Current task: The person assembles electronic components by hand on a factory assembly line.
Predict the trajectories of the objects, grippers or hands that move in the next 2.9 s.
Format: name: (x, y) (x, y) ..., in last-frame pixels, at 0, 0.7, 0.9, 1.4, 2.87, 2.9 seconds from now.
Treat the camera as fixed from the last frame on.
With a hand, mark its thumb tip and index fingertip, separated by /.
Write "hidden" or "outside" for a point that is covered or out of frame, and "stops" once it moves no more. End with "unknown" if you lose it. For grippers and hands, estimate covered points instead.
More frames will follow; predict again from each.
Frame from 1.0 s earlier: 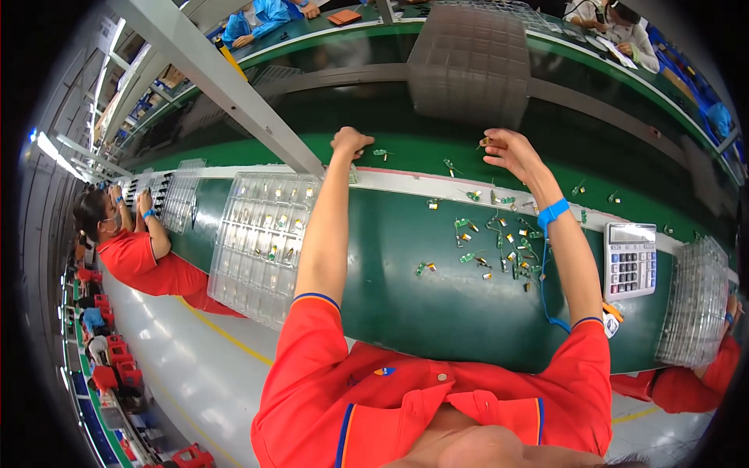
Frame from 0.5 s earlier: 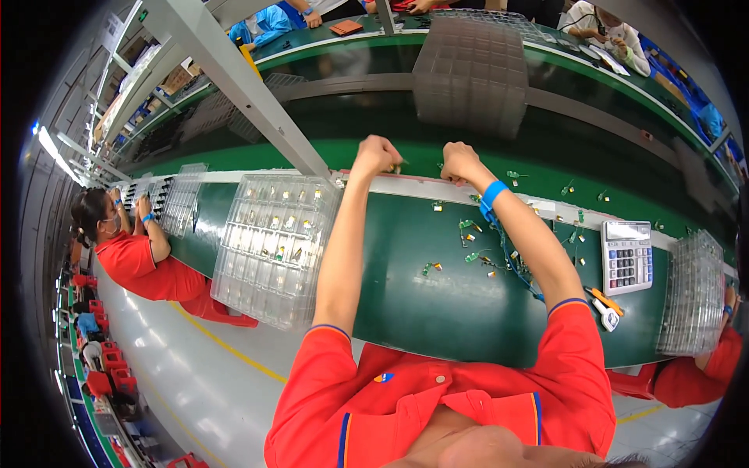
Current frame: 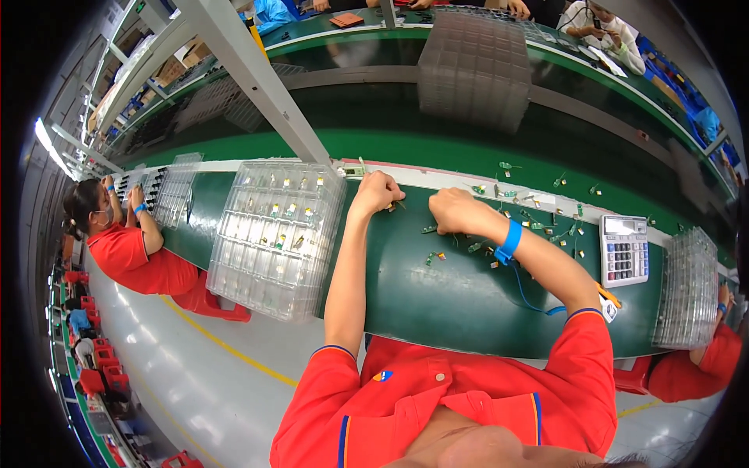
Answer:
left hand: (403, 195)/(395, 194) (449, 207)/(455, 197) (456, 217)/(455, 209) (454, 221)/(453, 212) (454, 226)/(460, 209) (452, 227)/(458, 208)
right hand: (445, 224)/(445, 216) (472, 192)/(469, 188) (477, 200)/(467, 196) (472, 223)/(466, 201) (469, 216)/(458, 214) (470, 217)/(459, 214)

